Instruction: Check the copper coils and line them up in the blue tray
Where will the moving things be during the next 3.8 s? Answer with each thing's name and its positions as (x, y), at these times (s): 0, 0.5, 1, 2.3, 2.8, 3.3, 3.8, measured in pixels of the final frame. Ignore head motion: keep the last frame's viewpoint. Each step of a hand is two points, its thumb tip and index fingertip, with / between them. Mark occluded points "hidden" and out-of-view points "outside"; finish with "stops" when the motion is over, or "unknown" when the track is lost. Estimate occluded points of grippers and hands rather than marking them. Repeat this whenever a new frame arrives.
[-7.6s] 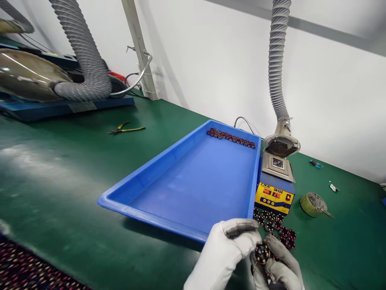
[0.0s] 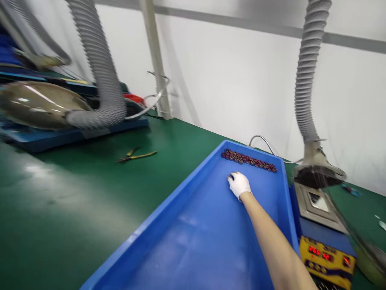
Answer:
right hand: (228, 173)/(227, 173) outside outside outside unknown

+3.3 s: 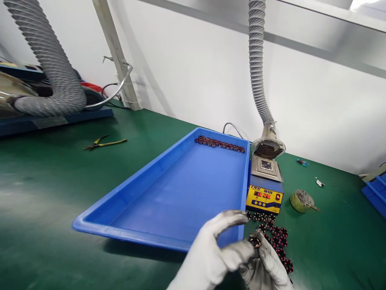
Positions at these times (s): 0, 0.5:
left hand: (243, 248)/(251, 229) (252, 266)/(260, 233)
right hand: (259, 252)/(253, 234) (261, 242)/(254, 235)

